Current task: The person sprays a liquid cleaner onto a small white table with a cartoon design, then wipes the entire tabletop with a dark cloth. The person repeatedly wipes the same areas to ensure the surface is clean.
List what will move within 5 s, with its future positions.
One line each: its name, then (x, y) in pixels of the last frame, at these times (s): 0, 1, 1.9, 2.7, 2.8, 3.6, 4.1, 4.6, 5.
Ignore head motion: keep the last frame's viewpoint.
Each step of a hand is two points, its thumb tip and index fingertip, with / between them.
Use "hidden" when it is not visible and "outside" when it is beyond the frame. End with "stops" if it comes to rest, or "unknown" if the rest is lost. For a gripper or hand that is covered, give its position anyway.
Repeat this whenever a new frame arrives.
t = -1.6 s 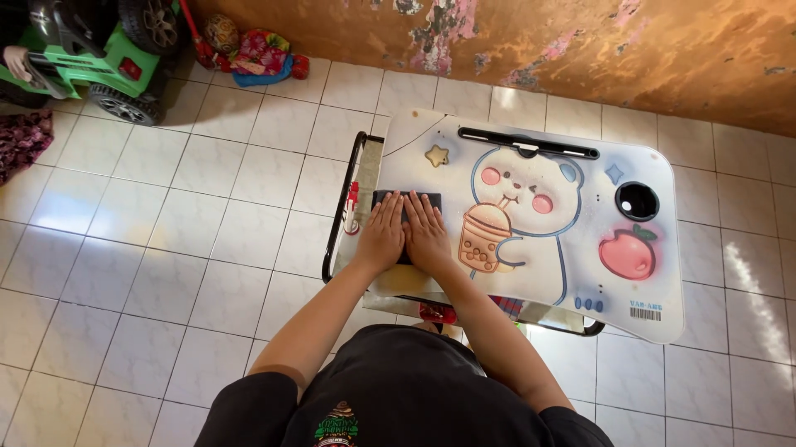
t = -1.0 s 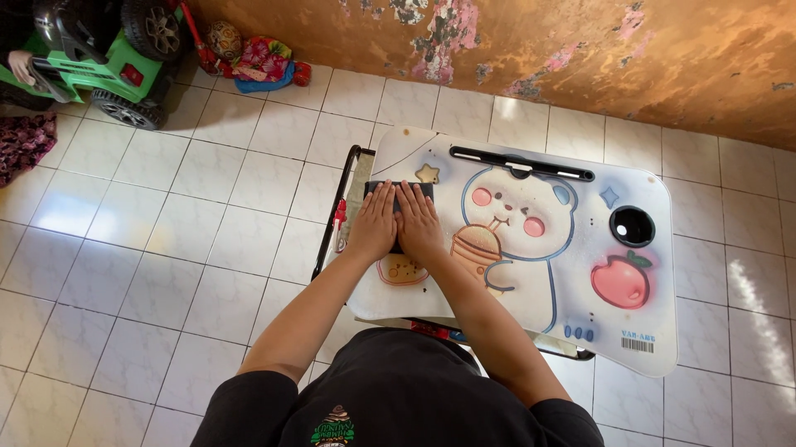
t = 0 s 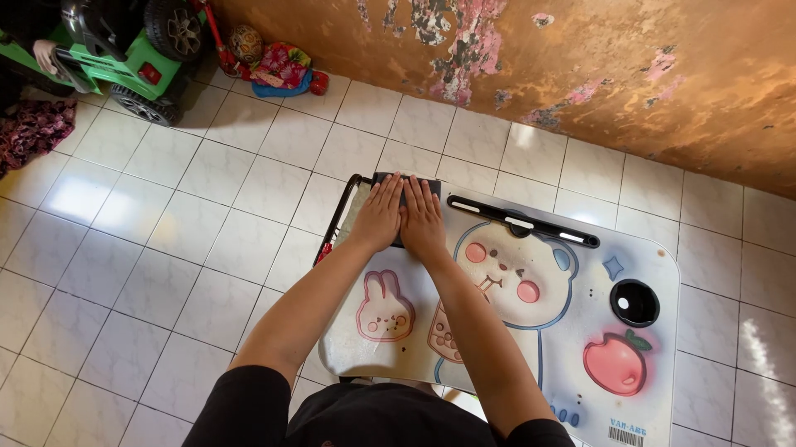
dark gray cleaning cloth: (404, 209) (410, 206) (404, 235) (388, 288) (388, 298) (395, 335) (398, 339) (405, 339) (417, 319)
left hand: (397, 210)/(403, 180) (402, 206)/(410, 177) (398, 234)/(405, 206) (383, 287)/(391, 258) (382, 297)/(390, 268) (391, 333)/(396, 304) (399, 337)/(399, 307) (405, 340)/(407, 308) (414, 320)/(419, 289)
right hand: (403, 209)/(405, 182) (407, 206)/(416, 178) (402, 235)/(411, 207) (387, 287)/(398, 260) (386, 299)/(397, 271) (392, 339)/(400, 308) (398, 343)/(402, 313) (405, 342)/(411, 312) (416, 321)/(423, 291)

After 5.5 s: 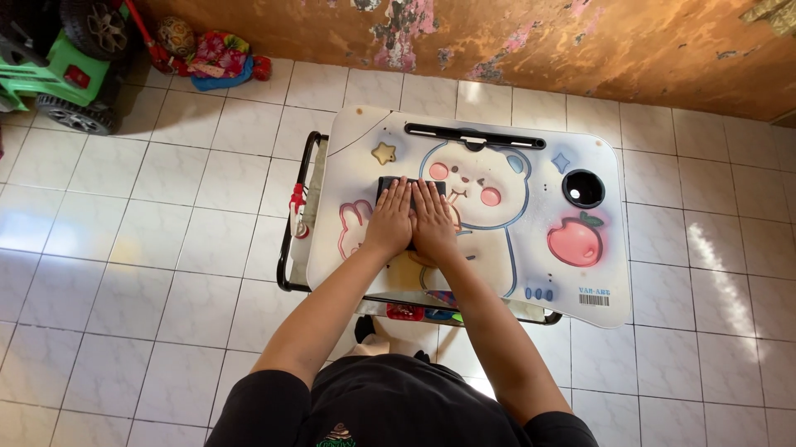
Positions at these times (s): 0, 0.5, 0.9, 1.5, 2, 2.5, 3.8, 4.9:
dark gray cleaning cloth: (410, 212) (421, 180) (425, 171) (425, 161) (440, 159) (446, 167) (464, 233) (479, 257)
left hand: (409, 213)/(411, 184) (419, 181)/(420, 152) (423, 172)/(425, 143) (423, 161)/(425, 133) (437, 161)/(439, 133) (444, 168)/(446, 141) (459, 232)/(461, 204) (475, 259)/(479, 231)
right hand: (410, 214)/(413, 186) (420, 181)/(424, 153) (426, 171)/(429, 144) (424, 161)/(429, 133) (440, 158)/(445, 132) (444, 168)/(450, 141) (464, 234)/(467, 206) (477, 260)/(483, 231)

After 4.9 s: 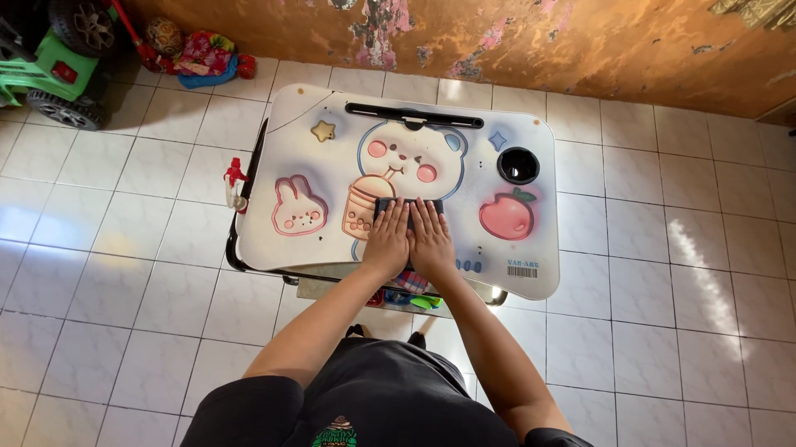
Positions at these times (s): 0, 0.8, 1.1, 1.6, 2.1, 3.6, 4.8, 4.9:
dark gray cleaning cloth: (409, 231) (422, 190) (430, 172) (437, 155) (438, 165) (455, 249) (468, 212) (468, 204)
left hand: (407, 234)/(409, 205) (419, 192)/(422, 162) (426, 174)/(430, 145) (434, 157)/(437, 128) (434, 166)/(438, 139) (453, 248)/(456, 220) (464, 214)/(468, 183) (464, 207)/(469, 177)
right hand: (406, 233)/(410, 205) (421, 189)/(426, 162) (430, 170)/(434, 144) (436, 153)/(441, 128) (437, 164)/(443, 138) (456, 249)/(462, 224) (466, 208)/(472, 183) (468, 200)/(473, 176)

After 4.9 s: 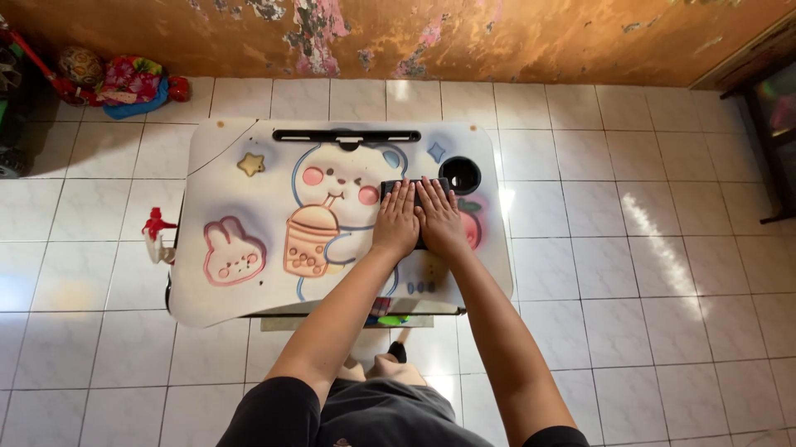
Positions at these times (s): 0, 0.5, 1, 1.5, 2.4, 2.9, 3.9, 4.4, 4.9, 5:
dark gray cleaning cloth: (415, 214) (416, 175) (417, 168) (420, 185) (433, 240) (448, 266) (465, 238) (470, 201) (463, 173) (463, 168)
left hand: (413, 216)/(413, 185) (411, 177)/(414, 146) (412, 168)/(415, 139) (416, 188)/(418, 158) (429, 240)/(430, 211) (444, 267)/(446, 237) (464, 240)/(465, 208) (465, 204)/(468, 171) (461, 175)/(463, 144) (460, 170)/(462, 137)
right hand: (414, 210)/(416, 184) (415, 170)/(417, 143) (417, 164)/(421, 138) (419, 184)/(424, 156) (432, 238)/(438, 211) (447, 265)/(454, 237) (468, 236)/(472, 208) (470, 199)/(474, 172) (465, 170)/(468, 144) (464, 164)/(467, 139)

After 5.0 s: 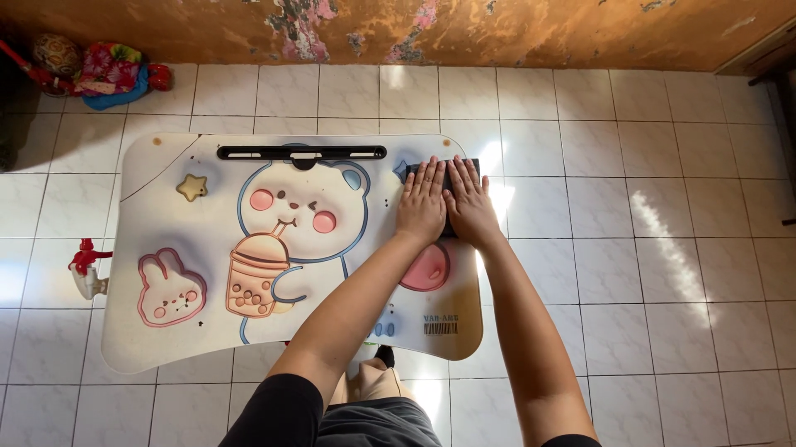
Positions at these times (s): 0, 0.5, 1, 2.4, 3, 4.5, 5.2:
dark gray cleaning cloth: (444, 197) (444, 172) (427, 159) (342, 197) (349, 175) (204, 174) (242, 258)
left hand: (441, 198)/(443, 163) (410, 183)/(395, 150) (313, 196)/(292, 167) (211, 212)/(198, 188) (132, 228)/(119, 210) (127, 227)/(117, 209) (172, 237)/(167, 222)
right hand: (445, 194)/(449, 163) (445, 164)/(450, 137) (398, 157)/(438, 127) (323, 186)/(351, 157) (322, 162)/(363, 140) (175, 171)/(199, 139) (213, 261)/(222, 218)

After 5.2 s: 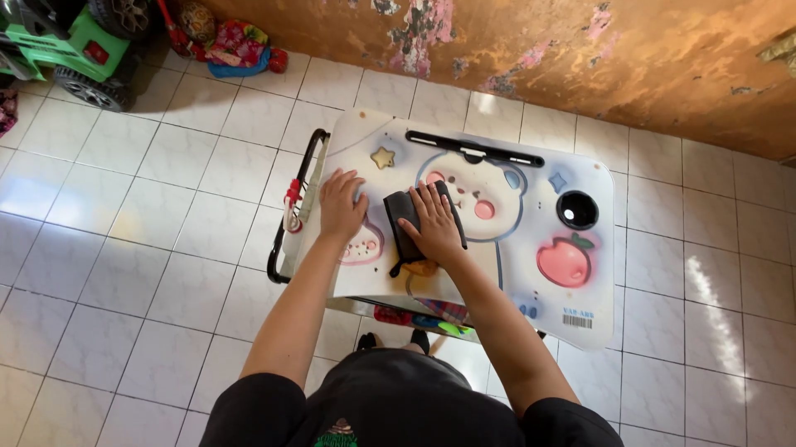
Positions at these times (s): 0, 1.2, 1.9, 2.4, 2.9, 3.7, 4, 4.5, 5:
dark gray cleaning cloth: (423, 225) (451, 229) (438, 228) (443, 231) stops
left hand: (366, 195)/(363, 182) (433, 204)/(434, 192) (430, 228)/(420, 200) (430, 233)/(420, 201) (438, 245)/(435, 216) (449, 318)/(473, 278) (435, 299)/(474, 277) (452, 315)/(475, 279) (422, 264)/(415, 234)
right hand: (398, 223)/(410, 189) (487, 249)/(488, 224) (441, 236)/(448, 210) (467, 244)/(482, 212) (481, 252)/(504, 222) (597, 279)/(622, 274) (602, 280)/(626, 276) (582, 274)/(613, 268) (474, 234)/(489, 218)

